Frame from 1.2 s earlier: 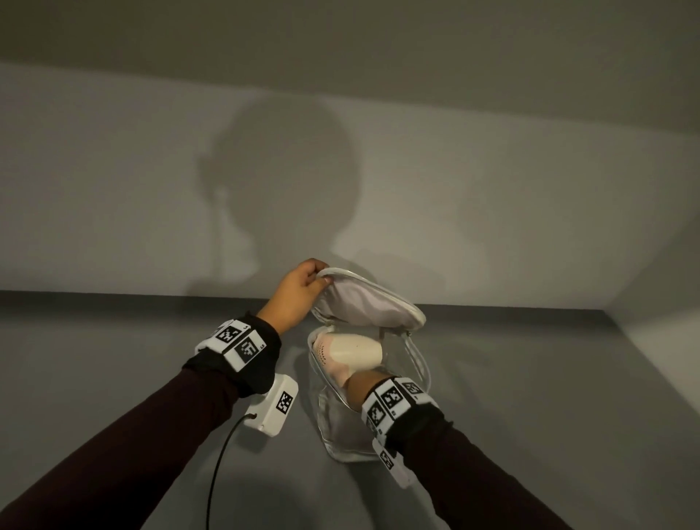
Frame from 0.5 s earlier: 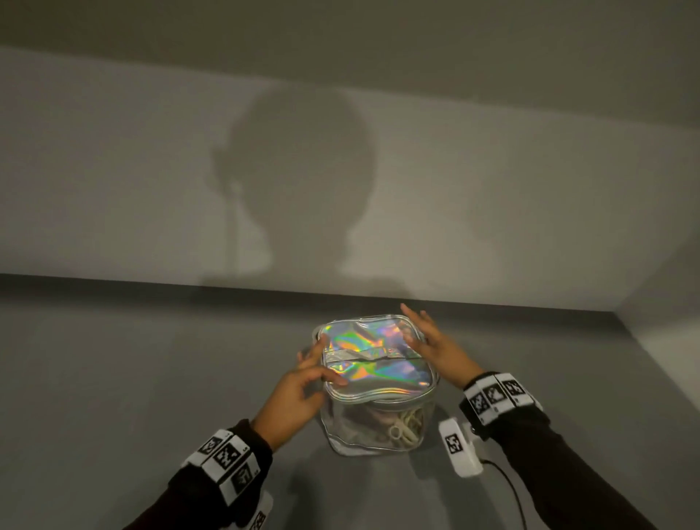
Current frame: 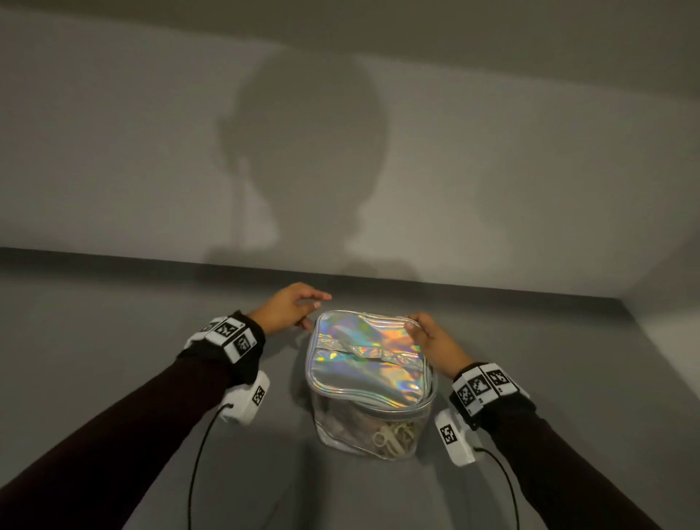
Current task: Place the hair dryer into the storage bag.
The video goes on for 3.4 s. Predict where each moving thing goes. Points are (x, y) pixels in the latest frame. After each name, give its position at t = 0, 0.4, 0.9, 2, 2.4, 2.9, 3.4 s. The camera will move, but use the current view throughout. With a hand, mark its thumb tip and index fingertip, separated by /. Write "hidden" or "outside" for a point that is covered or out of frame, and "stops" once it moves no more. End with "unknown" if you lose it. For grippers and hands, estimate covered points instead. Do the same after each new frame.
left hand: (317, 303)/(329, 296) (328, 316)/(338, 316) (298, 328)/(300, 328) (376, 338)/(382, 320) (369, 303)/(356, 308) (369, 305)/(354, 318) (376, 345)/(374, 312)
right hand: (406, 325)/(400, 325) (396, 321)/(410, 331) (405, 319)/(415, 336) (444, 359)/(432, 362) (443, 391)/(440, 397) (432, 397)/(431, 408) (361, 397)/(388, 362)

